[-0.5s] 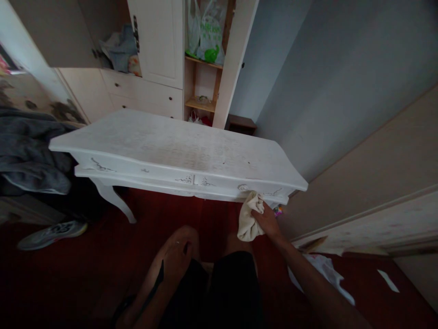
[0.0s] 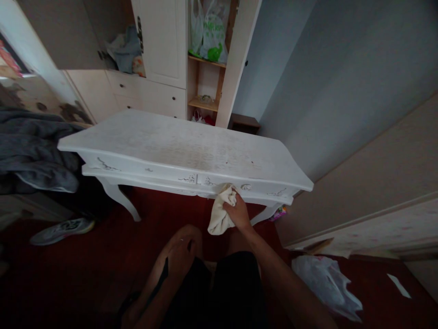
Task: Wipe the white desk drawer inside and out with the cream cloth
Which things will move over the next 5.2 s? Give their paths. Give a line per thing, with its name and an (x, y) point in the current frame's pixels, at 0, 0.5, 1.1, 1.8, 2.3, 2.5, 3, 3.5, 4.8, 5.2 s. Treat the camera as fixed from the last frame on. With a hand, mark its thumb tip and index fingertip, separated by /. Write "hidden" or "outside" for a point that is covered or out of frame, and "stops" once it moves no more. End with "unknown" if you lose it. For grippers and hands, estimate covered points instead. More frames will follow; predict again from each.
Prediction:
cream cloth: (221, 210) (193, 211) (234, 217) (263, 150) (266, 154) (268, 155) stops
left hand: (191, 242)/(193, 239) (191, 242)/(193, 240) (189, 244)/(193, 241) (192, 241)/(193, 239) (192, 242)/(194, 239) (192, 242)/(194, 239) (205, 229)/(208, 230) (212, 134)/(210, 136) (193, 145)/(195, 146) (193, 145)/(195, 146)
right hand: (225, 203)/(225, 191) (194, 205)/(195, 188) (235, 212)/(231, 195) (277, 159)/(269, 140) (286, 165)/(280, 147) (291, 157)/(294, 150) (312, 154)/(304, 161) unknown

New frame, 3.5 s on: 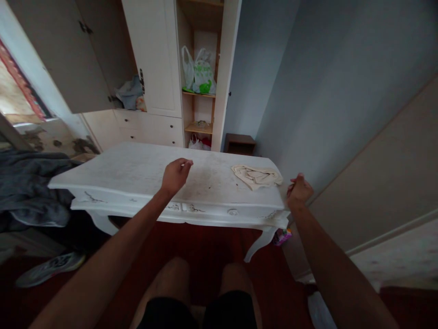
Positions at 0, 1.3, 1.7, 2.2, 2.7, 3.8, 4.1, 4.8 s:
left hand: (190, 163)/(190, 164) (178, 172)/(182, 173) (178, 172)/(181, 173) (178, 172)/(181, 173) (178, 172)/(181, 173) (179, 171)/(181, 173) (174, 168)/(175, 169) (198, 216)/(202, 219)

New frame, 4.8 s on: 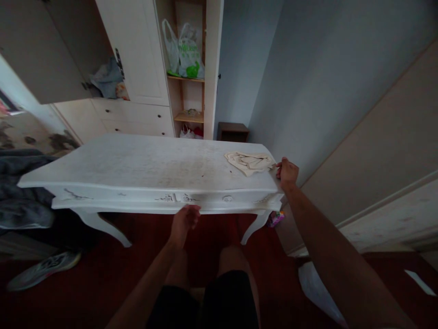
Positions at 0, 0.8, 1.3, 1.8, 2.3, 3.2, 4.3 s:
white desk drawer: (227, 198) (228, 200) (229, 203) (231, 211) (231, 213) (231, 213) (232, 218)
left hand: (192, 204)/(196, 207) (229, 196)/(234, 201) (231, 204)/(237, 210) (237, 221)/(242, 230) (237, 222)/(241, 234) (230, 226)/(239, 232) (235, 234)/(245, 237)

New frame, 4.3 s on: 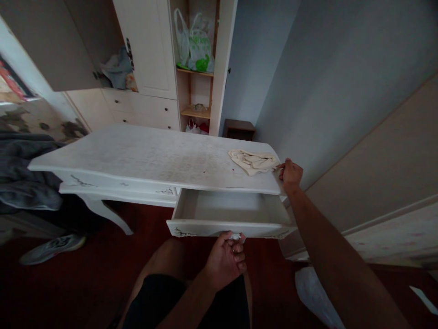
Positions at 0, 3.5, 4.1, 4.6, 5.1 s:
white desk drawer: (231, 216) (224, 248) (220, 246) stops
left hand: (233, 232)/(242, 236) (173, 257)/(187, 261) (173, 161)/(176, 160) (174, 163)/(176, 163) (173, 163)/(175, 164)
right hand: (287, 158)/(279, 166) (286, 158)/(278, 168) (280, 161)/(279, 168) (284, 159)/(286, 163) (260, 176)/(249, 151)

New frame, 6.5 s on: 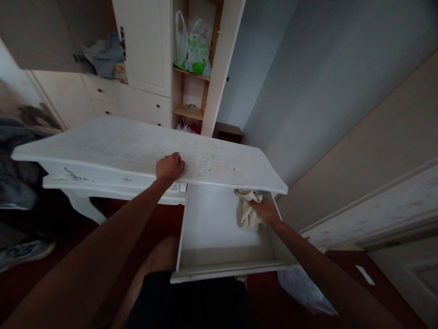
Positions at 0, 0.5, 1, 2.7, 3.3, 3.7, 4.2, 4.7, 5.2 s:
cream cloth: (250, 209) hidden hidden (253, 253) (232, 213) (243, 220) (237, 200) (208, 199) (196, 223)

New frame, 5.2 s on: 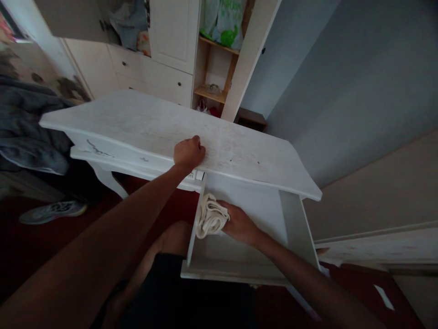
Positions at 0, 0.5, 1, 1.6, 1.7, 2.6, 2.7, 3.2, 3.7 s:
cream cloth: (211, 216) (219, 252) (274, 235) (290, 237) (290, 243) (338, 291) (343, 296) (219, 197) (187, 243)
left hand: (200, 147)/(198, 147) (201, 148)/(199, 147) (201, 148)/(199, 147) (201, 147)/(199, 146) (201, 147)/(199, 146) (202, 148)/(200, 146) (202, 148)/(200, 146) (192, 145)/(193, 145) (168, 228)/(170, 227)
right hand: (213, 223)/(206, 215) (231, 268)/(229, 261) (282, 228)/(274, 211) (291, 234)/(284, 228) (294, 244)/(284, 234) (362, 296)/(323, 269) (367, 301)/(324, 270) (234, 207)/(222, 188) (198, 268)/(192, 259)

